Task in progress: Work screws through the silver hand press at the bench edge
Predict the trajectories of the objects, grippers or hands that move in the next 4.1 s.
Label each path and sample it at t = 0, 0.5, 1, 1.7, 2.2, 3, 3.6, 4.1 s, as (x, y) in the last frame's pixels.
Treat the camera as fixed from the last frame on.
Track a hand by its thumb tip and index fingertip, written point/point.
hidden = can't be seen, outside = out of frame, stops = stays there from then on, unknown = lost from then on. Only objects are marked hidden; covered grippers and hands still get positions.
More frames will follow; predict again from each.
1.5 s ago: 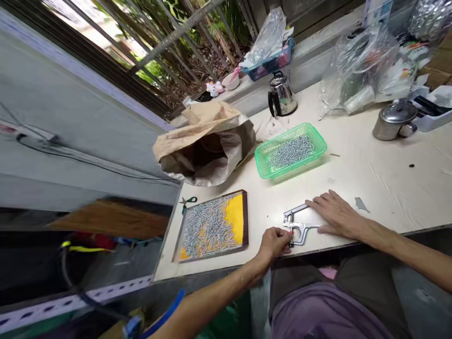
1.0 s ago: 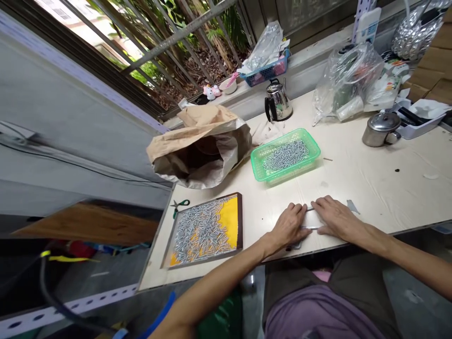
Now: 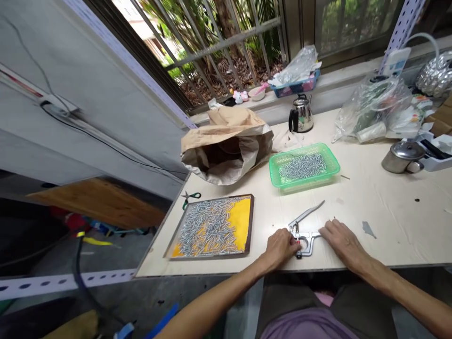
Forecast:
left hand: (299, 245)/(294, 248) (289, 241)/(286, 245) (240, 187)/(243, 191) (248, 200)/(248, 200) (241, 206)/(244, 208) (301, 241)/(294, 247) (302, 246)/(295, 251) (304, 245)/(296, 251)
right hand: (328, 232)/(323, 237) (333, 234)/(324, 240) (331, 236)/(320, 239) (335, 243)/(317, 235) (330, 237)/(321, 241) (336, 247)/(317, 235) (330, 238)/(322, 244) (322, 248)/(310, 212)

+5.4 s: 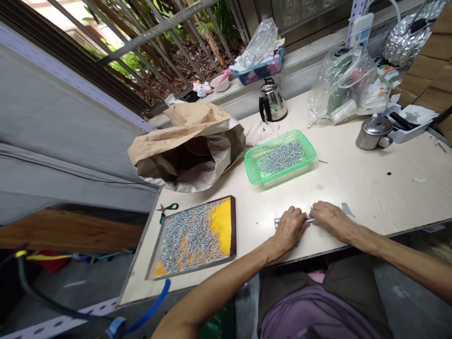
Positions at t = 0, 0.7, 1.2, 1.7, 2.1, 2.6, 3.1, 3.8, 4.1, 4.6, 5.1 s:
silver hand press: (300, 221) (281, 231) (274, 235) (280, 227) (284, 228) (287, 229) (287, 235) (291, 235) (301, 229) (303, 219) (280, 228)
small silver screw: hidden hidden hidden hidden (272, 230) (281, 236) (282, 243) hidden hidden hidden hidden
left hand: (308, 222)/(306, 219) (326, 257)/(324, 236) (215, 212)/(220, 213) unknown
right hand: (315, 217)/(313, 218) (290, 212)/(288, 217) (258, 202)/(255, 205) (294, 224)/(291, 223) (311, 227)/(307, 236) (314, 230)/(308, 238) (308, 235)/(297, 216) (311, 234)/(304, 217) (318, 233)/(308, 216) (314, 219)/(310, 214) (295, 206)/(293, 210)

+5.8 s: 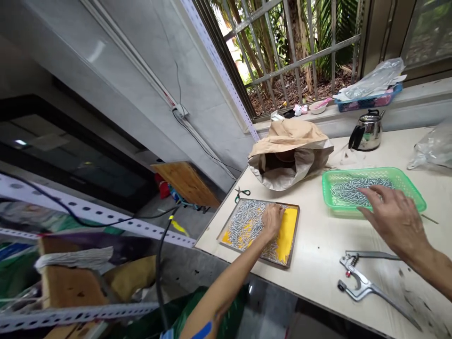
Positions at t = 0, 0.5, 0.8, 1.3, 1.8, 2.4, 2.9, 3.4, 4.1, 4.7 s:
silver hand press: (357, 275) (363, 278) (366, 280) (368, 285) (367, 288) (387, 294) (389, 281) (363, 275) (357, 270) (358, 270)
small silver screw: (284, 210) (296, 219) (342, 273) (344, 286) (346, 291) hidden hidden hidden hidden hidden
left hand: (282, 209)/(281, 212) (296, 222)/(297, 225) (341, 274)/(339, 278) (344, 287)/(340, 294) (352, 295)/(340, 300) (382, 305)/(379, 280) (395, 286)/(385, 282) (404, 314)/(413, 307) (276, 212)/(277, 214) (303, 237)/(304, 240)

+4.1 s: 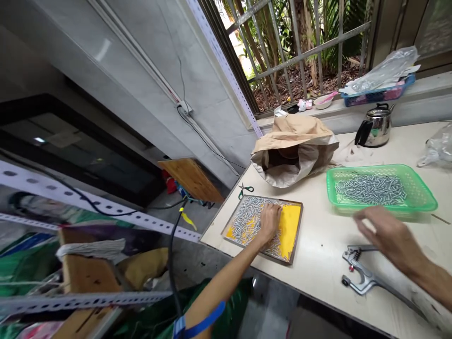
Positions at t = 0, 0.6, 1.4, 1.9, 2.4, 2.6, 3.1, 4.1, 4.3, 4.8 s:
silver hand press: (361, 269) (362, 269) (366, 290) (368, 293) (386, 296) (389, 292) (363, 274) (353, 277) (353, 277) (358, 281)
small silver screw: hidden (310, 236) (349, 291) (351, 295) hidden hidden hidden hidden hidden hidden
left hand: (279, 209)/(280, 211) (306, 234)/(307, 238) (355, 298)/(342, 300) (362, 304)/(341, 305) (392, 312)/(396, 279) (391, 305)/(393, 283) (398, 309)/(404, 294) (278, 215)/(281, 216) (280, 213)/(283, 217) (343, 277)/(340, 283)
right hand: (358, 222)/(351, 220) (389, 286)/(386, 288) (398, 306)/(392, 305) (394, 310)/(381, 262) (402, 316)/(390, 278) (403, 304)/(394, 285) (406, 299)/(395, 266) (356, 236)/(346, 231) (383, 216)/(371, 202) (393, 300)/(390, 311)

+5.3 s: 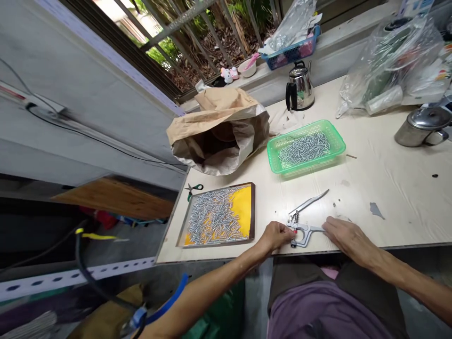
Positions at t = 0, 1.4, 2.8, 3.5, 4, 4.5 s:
silver hand press: (302, 227) (305, 232) (298, 222) (289, 226) (291, 225) (301, 224)
small silver screw: hidden hidden hidden hidden (236, 197) (294, 229)
left hand: (298, 233)/(289, 241) (304, 240)/(289, 249) (337, 243)/(338, 228) (229, 199)/(231, 200) (234, 198)/(237, 201) (292, 228)/(292, 235)
right hand: (330, 228)/(329, 239) (326, 235)/(315, 207) (323, 194)/(324, 197) (281, 182)/(279, 181) (312, 216)/(311, 214) (323, 223)/(325, 234)

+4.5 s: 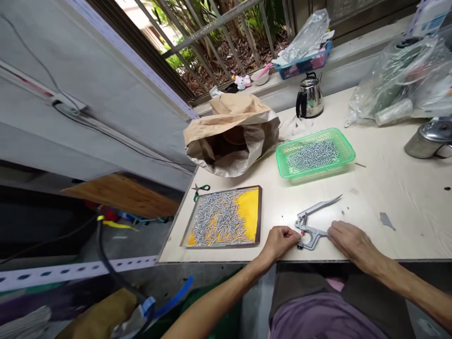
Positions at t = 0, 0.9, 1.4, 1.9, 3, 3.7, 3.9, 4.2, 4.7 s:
silver hand press: (310, 230) (313, 237) (324, 236) (324, 225) (295, 233) (294, 234) (299, 231) (304, 228) (308, 231)
small silver screw: (301, 235) (303, 246) hidden hidden hidden hidden hidden hidden hidden
small silver screw: hidden hidden hidden hidden hidden hidden (252, 219) (295, 233) (299, 240)
left hand: (300, 234)/(298, 241) (309, 246)/(298, 255) (330, 243)/(329, 217) (330, 228)/(327, 228) (242, 223)/(245, 223) (237, 218)/(240, 222) (252, 221)/(254, 223) (294, 232)/(294, 236) (302, 240)/(296, 247)
right hand: (332, 231)/(333, 242) (332, 241)/(320, 209) (338, 243)/(328, 219) (337, 223)/(335, 227) (288, 224)/(289, 232) (317, 212)/(315, 211) (324, 230)/(320, 226) (326, 231)/(322, 233) (327, 231)/(326, 239)

